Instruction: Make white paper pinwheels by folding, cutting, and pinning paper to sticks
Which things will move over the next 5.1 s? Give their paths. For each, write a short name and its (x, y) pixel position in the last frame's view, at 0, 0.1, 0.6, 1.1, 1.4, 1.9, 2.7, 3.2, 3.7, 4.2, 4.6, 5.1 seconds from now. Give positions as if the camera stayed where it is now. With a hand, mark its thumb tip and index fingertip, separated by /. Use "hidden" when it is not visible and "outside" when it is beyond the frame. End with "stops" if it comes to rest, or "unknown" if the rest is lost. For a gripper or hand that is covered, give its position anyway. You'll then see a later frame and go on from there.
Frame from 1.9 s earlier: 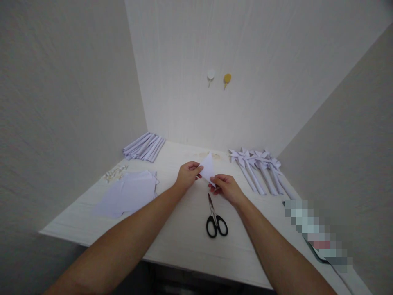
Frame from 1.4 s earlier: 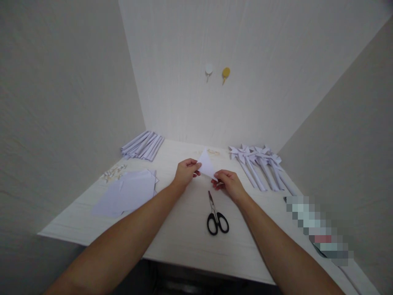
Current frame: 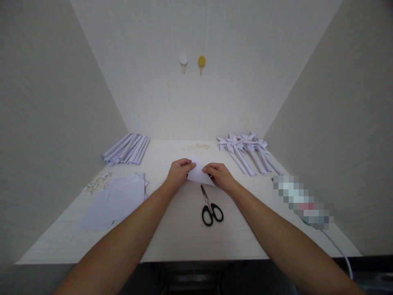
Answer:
folded white paper: (198, 173) (197, 173) (197, 177) (196, 177) (196, 177) (194, 170) (198, 166) (194, 162) (194, 165) (196, 164) (197, 173) (194, 170)
left hand: (198, 164)/(193, 166) (197, 163)/(193, 166) (199, 167)/(195, 169) (196, 162)/(192, 168) (193, 161)/(189, 168) (187, 156)/(185, 164) (195, 163)/(194, 156) (192, 158)/(190, 157) (193, 162)/(192, 164) (196, 164)/(193, 164) (200, 171)/(197, 163) (193, 166)/(190, 159)
right hand: (201, 170)/(203, 174) (201, 170)/(203, 174) (201, 173)/(201, 177) (201, 173)/(202, 177) (201, 173)/(202, 177) (201, 170)/(204, 172) (205, 162)/(205, 168) (206, 166)/(203, 162) (210, 172)/(197, 167) (201, 175)/(198, 171) (211, 175)/(200, 173) (203, 178)/(196, 177)

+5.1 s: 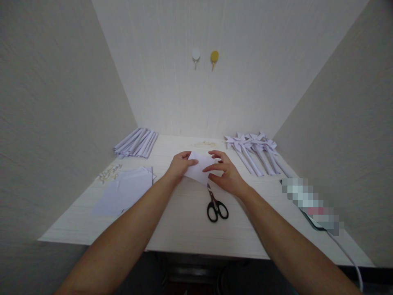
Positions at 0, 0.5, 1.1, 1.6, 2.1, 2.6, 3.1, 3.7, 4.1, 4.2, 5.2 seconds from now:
folded white paper: (201, 166) (205, 162) (203, 160) (204, 159) (205, 166) stops
left hand: (201, 162)/(197, 156) (203, 163)/(201, 157) (201, 162)/(200, 158) (203, 163)/(203, 161) (204, 163)/(207, 162) (204, 162)/(207, 164) (207, 164)/(208, 165) (207, 165)/(209, 166) (208, 165)/(209, 167) (208, 166)/(209, 167) (206, 163)/(205, 163)
right hand: (210, 175)/(203, 173) (214, 166)/(208, 164) (210, 171)/(202, 168) (209, 166)/(208, 166) (209, 166)/(210, 170) (209, 166)/(211, 172) (208, 168)/(211, 173) (208, 167)/(211, 172) (208, 167)/(211, 173) (208, 167)/(211, 173) (207, 168)/(209, 170)

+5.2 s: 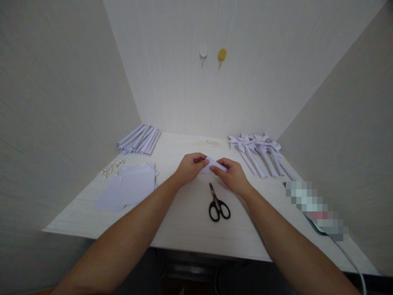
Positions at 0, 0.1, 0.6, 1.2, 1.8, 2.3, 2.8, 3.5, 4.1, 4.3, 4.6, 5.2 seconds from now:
folded white paper: (209, 166) (209, 166) (209, 165) (209, 163) (209, 161) (207, 161) (211, 166) (212, 162) (212, 162) (212, 161) (209, 158) (205, 153)
left hand: (210, 162)/(209, 162) (210, 162)/(209, 162) (209, 160)/(207, 160) (207, 158)/(206, 159) (205, 156)/(204, 157) (205, 155)/(202, 156) (208, 163)/(206, 164) (207, 161)/(205, 162) (210, 162)/(205, 169) (209, 160)/(205, 168) (207, 158)/(204, 166) (202, 154)/(200, 162)
right hand: (211, 167)/(213, 169) (211, 167)/(213, 170) (211, 166)/(213, 171) (212, 165)/(213, 172) (212, 164)/(214, 171) (217, 159)/(220, 165) (224, 153)/(227, 162) (216, 159)/(219, 169) (212, 162)/(216, 170) (211, 163)/(215, 172) (211, 163)/(213, 173) (209, 165)/(211, 173)

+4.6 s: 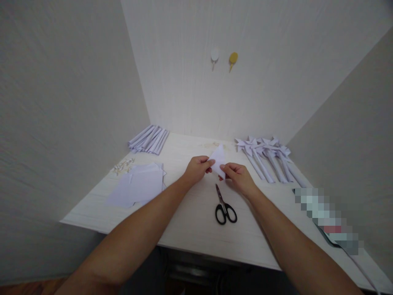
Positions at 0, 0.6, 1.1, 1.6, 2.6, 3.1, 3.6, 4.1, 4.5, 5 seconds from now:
folded white paper: (217, 161) (213, 155) (211, 154) (217, 158) (224, 173) (223, 175) (218, 169) (213, 151) (189, 153) hidden
left hand: (215, 160)/(212, 168) (211, 156)/(207, 164) (209, 154)/(204, 162) (214, 158)/(210, 164) (222, 169)/(218, 174) (222, 172)/(217, 175) (217, 164)/(210, 167) (218, 156)/(215, 160) (200, 163)/(196, 165) unknown
right hand: (219, 165)/(220, 176) (217, 167)/(218, 175) (218, 167)/(220, 174) (223, 162)/(224, 171) (227, 161)/(229, 168) (230, 161)/(232, 167) (234, 163)/(234, 169) (227, 160)/(222, 165) (222, 199)/(229, 199) (225, 216)/(230, 206)

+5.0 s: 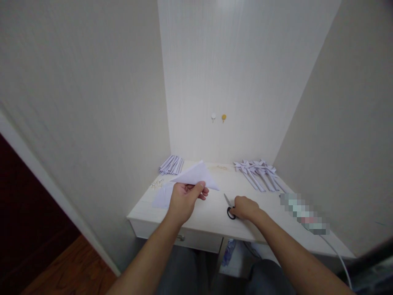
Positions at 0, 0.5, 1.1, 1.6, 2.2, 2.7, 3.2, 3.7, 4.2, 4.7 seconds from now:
folded white paper: (198, 175) (181, 182) (193, 184) (197, 184) stops
black-handled scissors: (231, 206) (221, 208) (230, 224) (234, 227) (233, 228) stops
left hand: (208, 182)/(206, 187) (192, 192)/(194, 196) (205, 194)/(201, 193) (209, 191)/(207, 197) (206, 190)/(206, 202) (211, 195)/(208, 204) (213, 197)/(209, 210) (212, 196)/(209, 207) stops
right hand: (232, 209)/(234, 204) (220, 210)/(222, 210) (231, 240)/(224, 239) (227, 243)/(231, 241) (227, 242)/(230, 242) (224, 242)/(230, 243) (223, 245)/(232, 246) (222, 242)/(234, 247) (221, 238)/(236, 246) (221, 238)/(237, 247)

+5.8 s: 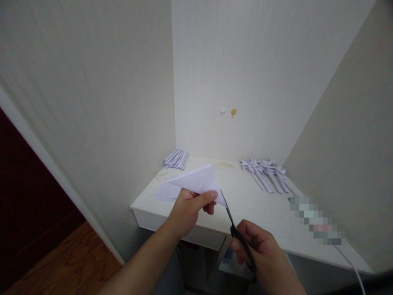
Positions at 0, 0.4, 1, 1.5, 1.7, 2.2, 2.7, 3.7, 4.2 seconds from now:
folded white paper: (200, 180) (200, 181) (200, 182) (200, 183) (201, 183) (200, 184) (201, 185) (203, 187) (202, 188)
black-handled scissors: (234, 229) (232, 226) (230, 225) (228, 224) (227, 222) (227, 223) (228, 224) (228, 223) (226, 222)
right hand: (224, 235)/(242, 248) (221, 236)/(239, 247) (220, 233)/(234, 243) (221, 230)/(231, 241) (221, 230)/(231, 242) (219, 229)/(231, 242) (219, 232)/(232, 242) (221, 228)/(231, 241) (221, 228)/(231, 242)

